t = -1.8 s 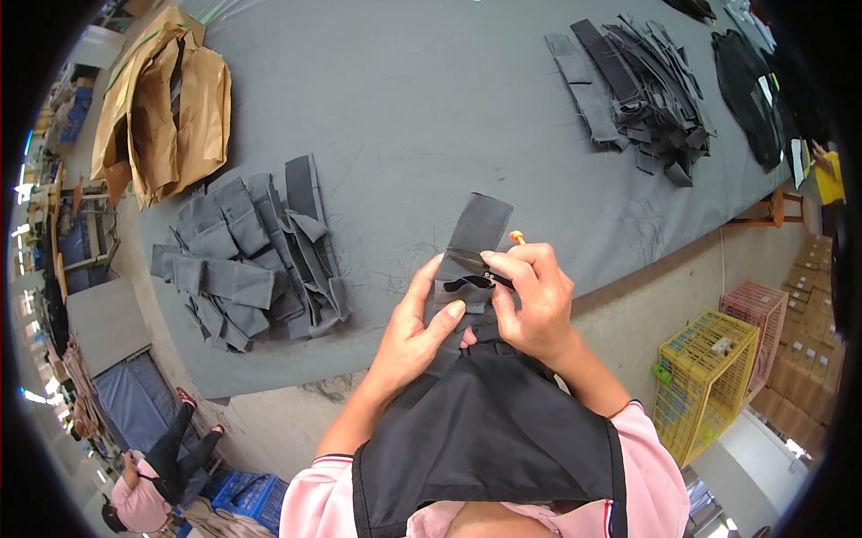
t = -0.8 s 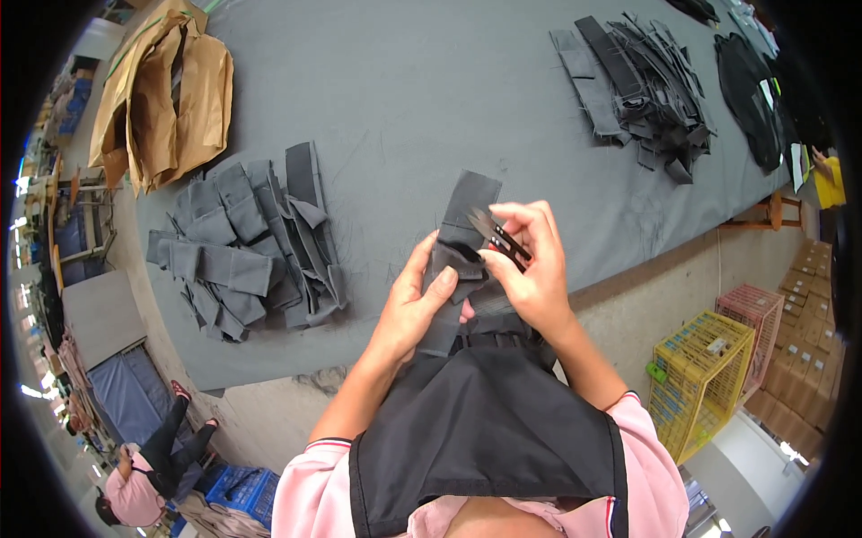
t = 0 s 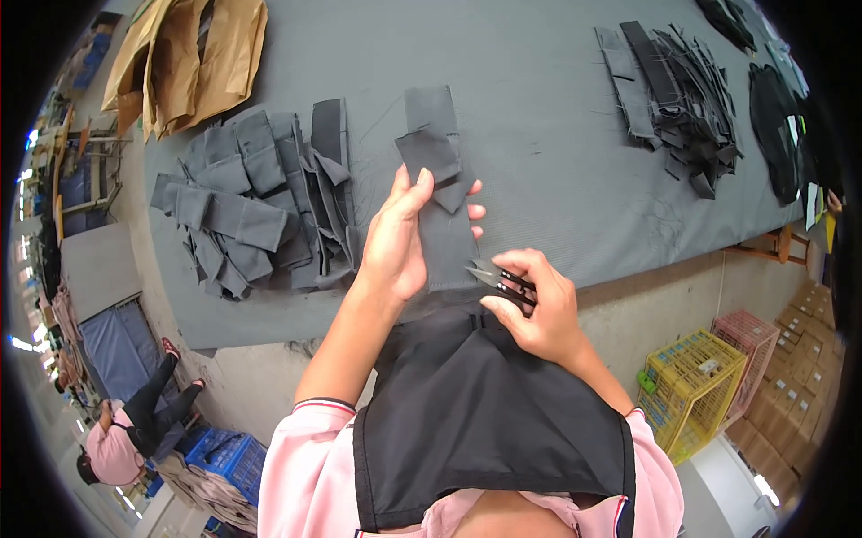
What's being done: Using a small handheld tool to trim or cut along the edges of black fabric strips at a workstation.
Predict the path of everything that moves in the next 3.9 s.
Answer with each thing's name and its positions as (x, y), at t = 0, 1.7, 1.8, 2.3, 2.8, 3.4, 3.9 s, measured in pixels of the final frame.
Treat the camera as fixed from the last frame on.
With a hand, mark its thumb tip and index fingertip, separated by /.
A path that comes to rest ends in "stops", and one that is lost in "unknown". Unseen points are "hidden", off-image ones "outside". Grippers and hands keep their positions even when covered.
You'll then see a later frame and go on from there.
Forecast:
small black thread snips: (502, 284) (503, 273) (508, 280) (479, 276) (527, 270) (481, 338) (518, 269)
dark gray fabric strip: (439, 188) (407, 170) (417, 172) (418, 170) (428, 167) (448, 174) (456, 182)
left hand: (425, 168)/(446, 164) (376, 156)/(402, 141) (387, 150)/(408, 139) (391, 150)/(416, 136) (405, 151)/(435, 138) (438, 149)/(440, 140) (442, 158)/(452, 147)
right hand: (490, 293)/(501, 265) (498, 279)/(513, 266) (495, 282)/(511, 267) (486, 286)/(494, 272) (495, 277)/(510, 239) (483, 324)/(482, 300) (503, 276)/(515, 248)

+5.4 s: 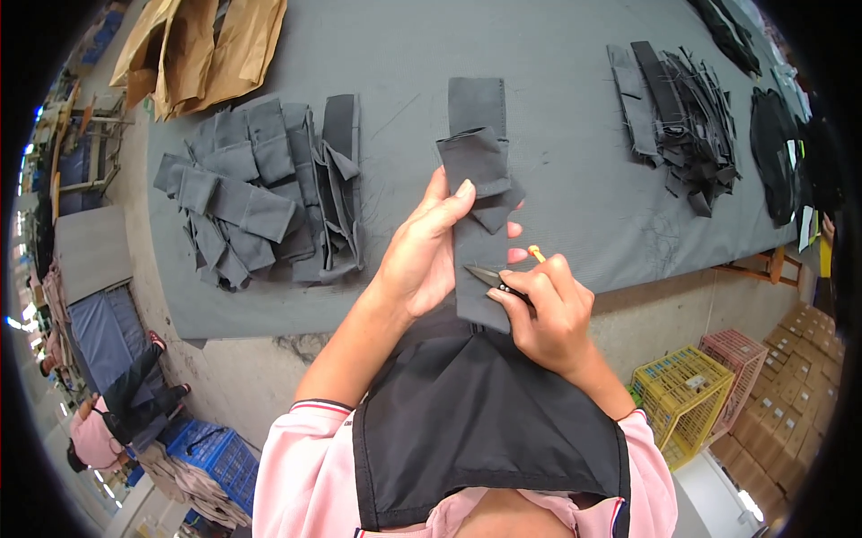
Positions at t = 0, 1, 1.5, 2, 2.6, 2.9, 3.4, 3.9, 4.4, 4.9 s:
small black thread snips: (500, 284) (508, 188) (531, 268) (536, 265) (516, 260) (524, 268) (518, 250) (507, 307) (533, 242) (526, 259)
dark gray fabric strip: (482, 202) (502, 274) (479, 255) (475, 252) (484, 263) (489, 264) (475, 262) (485, 237) (476, 243) (475, 249)
left hand: (460, 177)/(486, 164) (519, 295)/(498, 236) (482, 261)/(476, 250) (482, 265)/(466, 257) (496, 279)/(454, 275) (500, 283)/(459, 275) (478, 243)/(444, 254) (448, 181)/(469, 193) (475, 244)/(471, 235) (475, 247)/(472, 243)
right hand: (498, 292)/(512, 277) (496, 195)/(492, 200) (527, 274)/(537, 250) (530, 270)/(538, 251) (507, 270)/(523, 250) (514, 273)/(534, 253) (509, 260)/(522, 242) (492, 290)/(493, 267) (514, 246)/(516, 242) (532, 268)/(534, 245)

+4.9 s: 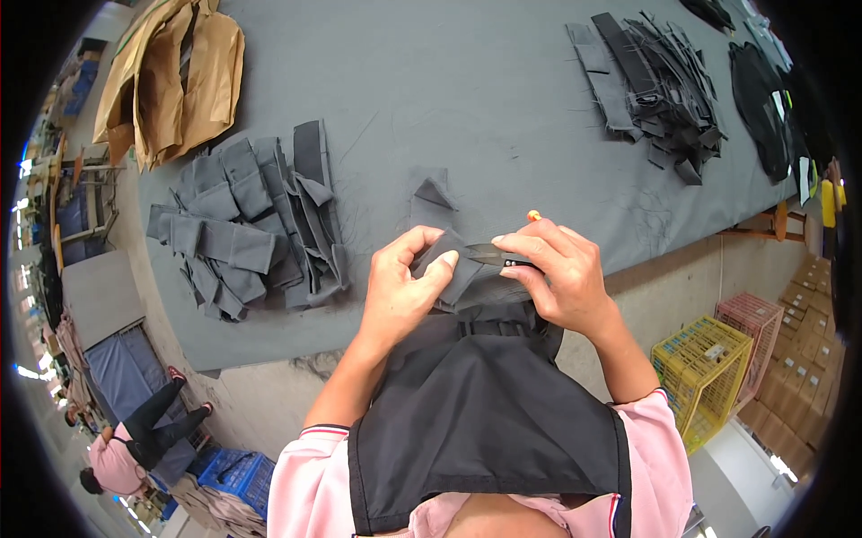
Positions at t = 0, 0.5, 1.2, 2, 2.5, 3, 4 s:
small black thread snips: (501, 258) (494, 259) (507, 260) (469, 188) (508, 276) stops
left hand: (450, 254)/(447, 249) (463, 256)/(452, 253) (467, 254)/(453, 258) (450, 232)/(464, 230) (429, 211)/(430, 238) (431, 218)/(413, 260) (439, 225)/(408, 267)
right hand: (510, 267)/(505, 244) (492, 266)/(498, 237) (495, 264)/(504, 239) (456, 201)/(460, 206) (492, 281)/(501, 255) (491, 284)/(497, 260) (499, 283)/(506, 260)

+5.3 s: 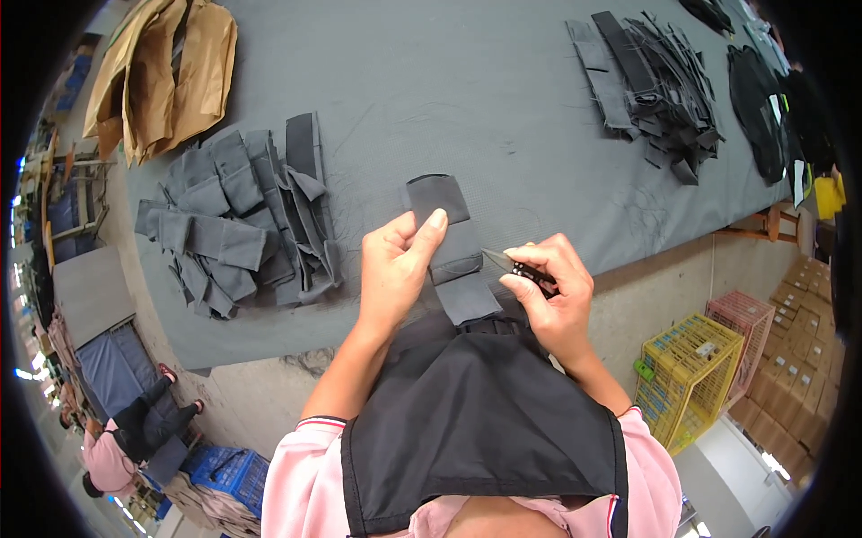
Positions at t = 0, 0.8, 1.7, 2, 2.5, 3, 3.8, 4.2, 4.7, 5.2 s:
small black thread snips: (519, 269) (478, 288) (541, 262) (534, 253) (513, 228) (495, 207) (523, 222) (516, 225) (515, 231) (515, 239)
dark gray fabric strip: (454, 250) (464, 264) (422, 223) (371, 195) (262, 231) stops
dark gray fabric strip: (602, 77) (602, 77) (602, 77) (602, 77) (592, 74) (471, 159) (479, 232) (463, 243) (470, 225) (456, 264)
left hand: (442, 214)/(407, 256) (457, 229)/(431, 266) (386, 201)/(401, 210) (340, 224)/(351, 228) (236, 242)/(237, 238) (484, 182)/(445, 148) (494, 236)/(483, 175) (472, 244)/(457, 192) (448, 227)/(450, 202) (434, 195)/(447, 233)
right hand: (502, 278)/(512, 257) (485, 296)/(489, 275) (509, 254)/(495, 261) (509, 243)/(496, 252) (592, 80)/(612, 70) (469, 213)/(479, 171) (479, 255)/(476, 187) (478, 255)/(476, 199) (501, 211)/(490, 188) (493, 249)/(507, 217)

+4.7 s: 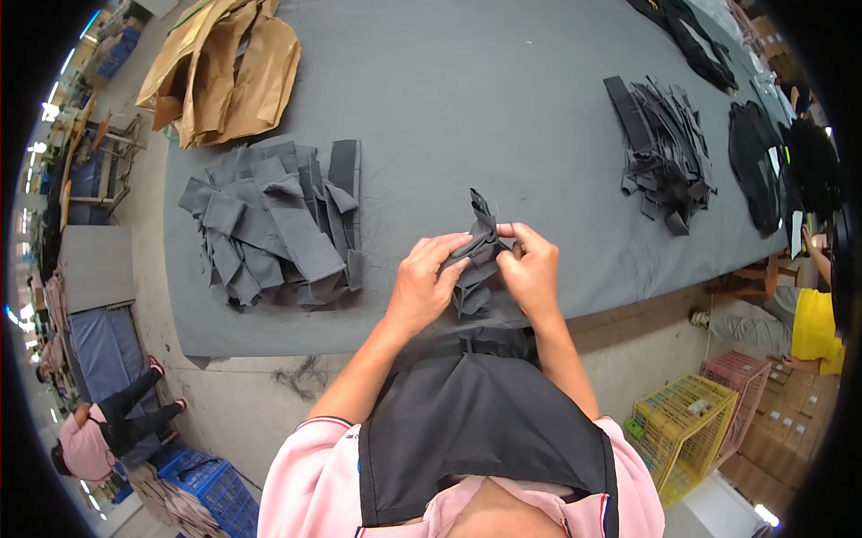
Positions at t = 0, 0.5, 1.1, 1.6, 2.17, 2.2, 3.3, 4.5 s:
small black thread snips: (518, 264) (517, 268) (499, 279) (504, 289) (496, 287) (497, 287) (468, 302) (482, 295)
dark gray fabric strip: (480, 256) (465, 286) (464, 290) (463, 296) (461, 302) (460, 302) (435, 313) (434, 315)
left hand: (461, 257)/(464, 235) (453, 226)/(459, 261) (458, 230)/(454, 262) (459, 235)/(461, 271) (462, 240)/(448, 271) (460, 240)/(447, 270) (454, 249)/(461, 294) (451, 253)/(457, 295)
right hand: (507, 248)/(499, 227) (498, 276)/(512, 249) (495, 287)/(503, 261) (498, 295)/(502, 272) (500, 294)/(503, 273) (498, 294)/(500, 273) (495, 309)/(485, 294) (499, 302)/(496, 285)

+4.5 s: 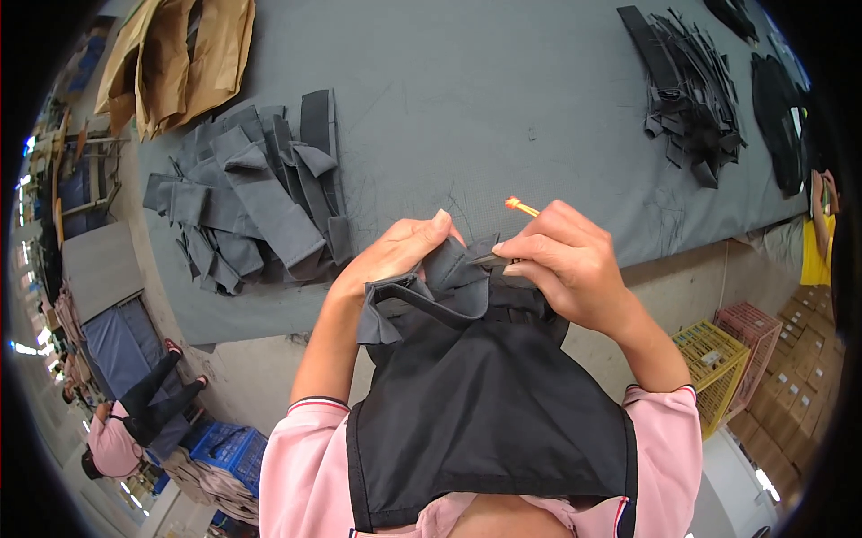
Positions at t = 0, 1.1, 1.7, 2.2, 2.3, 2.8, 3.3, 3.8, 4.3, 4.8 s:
small black thread snips: (490, 261) (545, 250) (506, 251) (500, 247) (505, 247) (501, 243) (495, 236) (486, 277) (484, 276) (492, 278)
dark gray fabric strip: (434, 286) (510, 204) (464, 178) (469, 178) (470, 177) (463, 172) (443, 158) (447, 188) stops
left hand: (450, 210)/(462, 256) (461, 248)/(465, 199) (466, 237)/(436, 181) (464, 237)/(434, 178) (465, 236)/(434, 178) (459, 229)/(432, 175) (429, 186)/(472, 179) (408, 170)/(470, 164) (416, 174)/(473, 169) (417, 179)/(471, 177)
right hand: (511, 267)/(507, 249) (514, 237)/(515, 229) (511, 264)/(519, 235) (508, 261)/(511, 238) (508, 259)/(514, 236) (509, 251)/(511, 231) (481, 244)/(488, 219) (482, 284)/(491, 259) stops

